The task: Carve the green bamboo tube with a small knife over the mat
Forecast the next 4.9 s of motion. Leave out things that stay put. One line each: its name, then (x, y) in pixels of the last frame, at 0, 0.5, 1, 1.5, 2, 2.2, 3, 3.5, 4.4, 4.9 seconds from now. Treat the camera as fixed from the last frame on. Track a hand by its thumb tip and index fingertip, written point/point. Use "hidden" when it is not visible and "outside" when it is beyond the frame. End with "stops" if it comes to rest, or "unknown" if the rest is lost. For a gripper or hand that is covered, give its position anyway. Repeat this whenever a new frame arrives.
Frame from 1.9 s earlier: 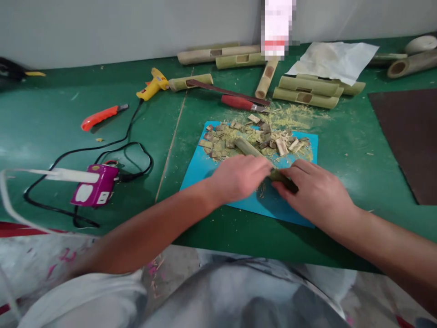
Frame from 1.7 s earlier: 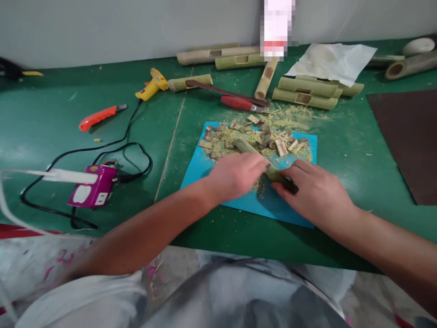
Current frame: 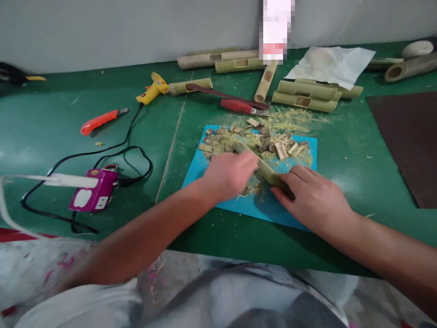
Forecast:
small thin knife blade: hidden (257, 157) (252, 155) (245, 147) (241, 145) (240, 145) (227, 138) (230, 143) (232, 143) (237, 145)
left hand: (253, 165)/(253, 164) (255, 164)/(254, 162) (258, 167)/(259, 164) (251, 161)/(251, 158) (240, 145)/(242, 144) (240, 146)/(245, 142) (234, 138)/(239, 136) (239, 143)/(241, 140) (239, 142)/(242, 144) (239, 146)/(243, 146)

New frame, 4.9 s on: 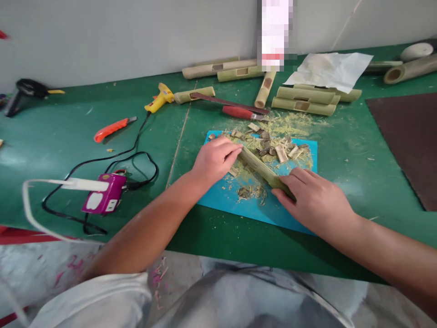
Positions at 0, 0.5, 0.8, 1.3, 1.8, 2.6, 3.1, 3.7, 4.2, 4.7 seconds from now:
small thin knife blade: (238, 149) (243, 154) (244, 154) (251, 159) (246, 153) (246, 152) (251, 156) (265, 170) stops
left hand: (240, 151)/(245, 150) (246, 156)/(251, 153) (245, 155)/(249, 149) (246, 155)/(249, 153) (246, 155)/(250, 151) (249, 156)/(252, 154) (250, 156)/(252, 156) (257, 165)/(259, 162) (258, 168)/(260, 163) (262, 171)/(264, 165)

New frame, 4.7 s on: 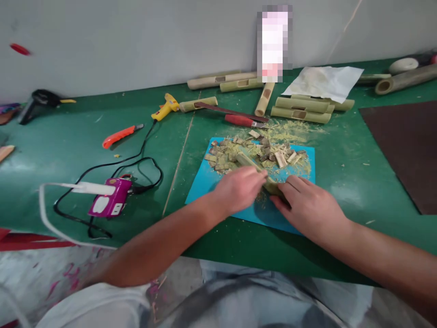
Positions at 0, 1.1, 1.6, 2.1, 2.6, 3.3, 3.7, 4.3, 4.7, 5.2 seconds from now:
small thin knife blade: (266, 176) (268, 173) (265, 170) (259, 162) (250, 157) (246, 153) (242, 149) (260, 165) (248, 155) (247, 151)
left hand: (263, 175)/(265, 170) (264, 173)/(267, 167) (262, 169)/(267, 165) (260, 169)/(263, 162) (252, 162)/(255, 156) (245, 155)/(250, 152) (246, 157)/(251, 153) (255, 165)/(258, 159) (252, 161)/(256, 156) (250, 157)/(253, 154)
right hand: (276, 193)/(282, 195) (279, 190)/(282, 186) (279, 189)/(282, 186) (280, 190)/(282, 187) (279, 190)/(283, 189) (279, 191)/(282, 187) (279, 191)/(282, 189) (279, 190)/(283, 188) stops

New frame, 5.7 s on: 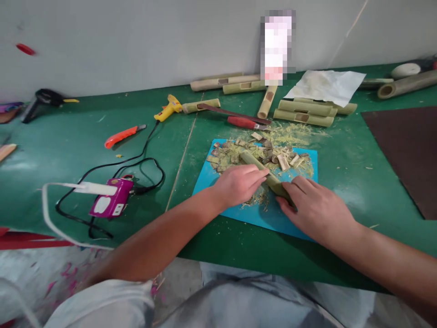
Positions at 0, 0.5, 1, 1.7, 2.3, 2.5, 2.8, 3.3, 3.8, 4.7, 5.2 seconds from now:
small thin knife blade: (266, 174) (259, 163) (248, 152) (249, 154) (257, 161) (249, 153) (260, 165) (262, 168) (250, 156) (264, 168) (263, 168)
left hand: (262, 176)/(266, 169) (260, 170)/(262, 163) (253, 162)/(255, 157) (253, 163)/(256, 157) (251, 160)/(255, 155) (250, 158)/(253, 154) (253, 161)/(256, 157) (254, 164)/(257, 159) (252, 162)/(256, 156) (256, 165)/(260, 159) (255, 165)/(259, 159)
right hand: (280, 195)/(284, 192) (283, 191)/(286, 190) (283, 191)/(287, 189) (284, 190)/(288, 187) stops

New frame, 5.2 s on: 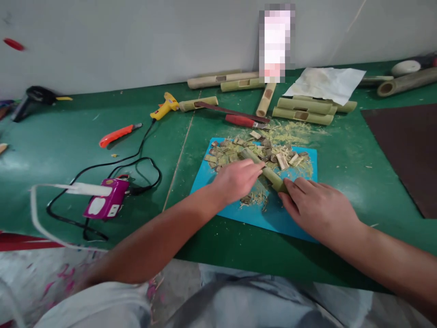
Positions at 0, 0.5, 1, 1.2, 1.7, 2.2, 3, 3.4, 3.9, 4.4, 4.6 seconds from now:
small thin knife blade: (263, 168) (247, 151) (247, 151) (247, 151) (257, 164) (253, 160) (247, 152) (258, 165) (255, 159) stops
left hand: (255, 164)/(259, 158) (247, 153)/(250, 149) (246, 154)/(250, 149) (247, 154)/(251, 150) (252, 160)/(256, 156) (250, 160)/(255, 155) (251, 161)/(257, 157) (253, 164)/(258, 158) (253, 164)/(258, 158) (251, 162)/(256, 156) (250, 159)/(255, 154)
right hand: (284, 192)/(287, 183) (285, 191)/(288, 185) (281, 194)/(285, 180) (283, 194)/(285, 182) (283, 194)/(283, 183) (281, 194)/(282, 185) (281, 194)/(282, 187) (281, 194)/(282, 187) (282, 194)/(283, 190) stops

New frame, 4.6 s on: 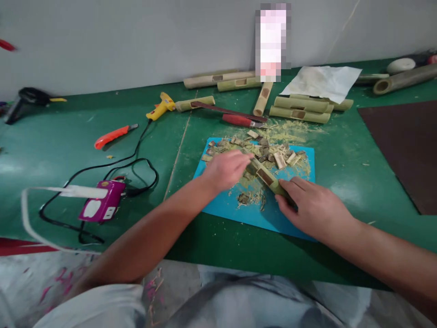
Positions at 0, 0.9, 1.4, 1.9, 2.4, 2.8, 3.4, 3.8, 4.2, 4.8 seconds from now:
small thin knife blade: (251, 159) (259, 168) (255, 164) (252, 159) (245, 153) (259, 170) (250, 157) (245, 151) (257, 170) (243, 151)

